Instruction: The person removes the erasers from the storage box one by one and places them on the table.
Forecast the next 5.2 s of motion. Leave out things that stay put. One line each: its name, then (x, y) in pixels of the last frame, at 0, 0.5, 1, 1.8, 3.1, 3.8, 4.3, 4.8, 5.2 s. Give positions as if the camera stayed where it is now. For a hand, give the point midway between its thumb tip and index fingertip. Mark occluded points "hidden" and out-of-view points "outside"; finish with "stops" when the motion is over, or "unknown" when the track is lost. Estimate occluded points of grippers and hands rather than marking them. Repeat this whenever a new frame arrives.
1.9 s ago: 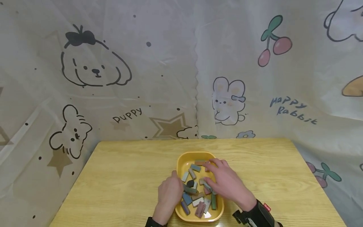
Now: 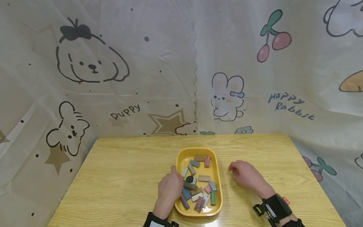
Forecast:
dark olive eraser: (191, 186) (191, 186) (188, 185) (240, 166) stops
beige eraser: (192, 169) (192, 169) (192, 169) (192, 169) hidden (209, 151) (228, 165) (229, 167) (229, 169)
right hand: (224, 170) (190, 167) (187, 182) (235, 164) (184, 165) (201, 152) (222, 162) (206, 154) (181, 168)

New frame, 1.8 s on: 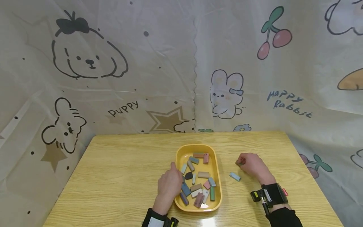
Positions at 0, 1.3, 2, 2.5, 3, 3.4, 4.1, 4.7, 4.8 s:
beige eraser: (191, 166) hidden (209, 148) (226, 162) (227, 164) stops
gray eraser: (183, 180) (183, 180) (183, 180) (183, 180) (183, 180) (183, 180) (208, 170) (228, 161) (236, 163)
right hand: (233, 161) (183, 163) (200, 149) (221, 160) (205, 152) (179, 165) (177, 173) (225, 158) (231, 160)

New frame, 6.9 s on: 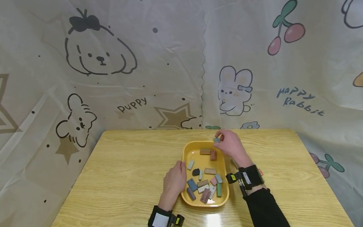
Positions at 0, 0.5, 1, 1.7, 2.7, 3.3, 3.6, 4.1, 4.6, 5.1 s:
teal eraser: (217, 140) (234, 149) (235, 150) stops
brown and green eraser: (205, 152) (205, 152) (205, 152) hidden (238, 159) (252, 177) (253, 180) (254, 184) stops
pale mint eraser: (191, 165) (191, 165) (191, 165) (191, 165) (191, 165) (191, 165) (191, 165) (191, 165) (189, 164) (234, 154)
right hand: (210, 141) (227, 148) (209, 138) (193, 153) (228, 158) (240, 171) (219, 159) (188, 158) (186, 163) (224, 151)

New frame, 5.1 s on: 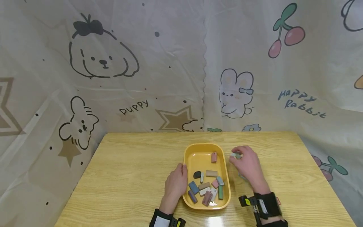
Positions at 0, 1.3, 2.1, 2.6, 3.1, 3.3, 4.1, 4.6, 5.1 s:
pale mint eraser: (236, 156) (258, 176) stops
black eraser: (197, 175) (197, 175) (195, 174) (195, 172) (201, 166) (221, 162) hidden hidden (234, 178)
right hand: (225, 153) (200, 158) (191, 168) (192, 171) (196, 169) (213, 164) (227, 168) (198, 181) (200, 195)

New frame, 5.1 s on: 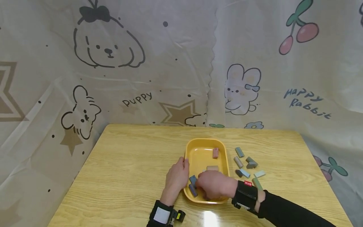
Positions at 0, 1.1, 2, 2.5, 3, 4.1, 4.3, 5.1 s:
mauve eraser: hidden (245, 169) (242, 183) stops
thin pale green eraser: (203, 174) (203, 174) (203, 174) (203, 174) hidden (238, 175) (243, 187) (248, 191)
right hand: (201, 190) (237, 172) (228, 164) (197, 162) (195, 174) (230, 173) (237, 184) (211, 168)

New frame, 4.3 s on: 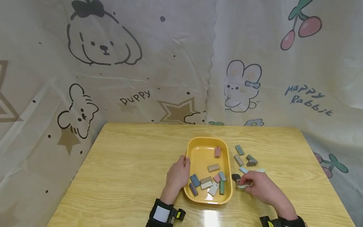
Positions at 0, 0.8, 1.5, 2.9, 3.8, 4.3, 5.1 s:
thin pale green eraser: (243, 186) (248, 189) (253, 192) stops
tan eraser: (206, 180) (206, 180) hidden (249, 190) hidden hidden hidden
left hand: (185, 157) (185, 157) (184, 158) (185, 158) (184, 153) (195, 179) (184, 171)
right hand: (237, 183) (211, 167) (194, 177) (240, 190) (222, 169) (220, 171) (220, 172)

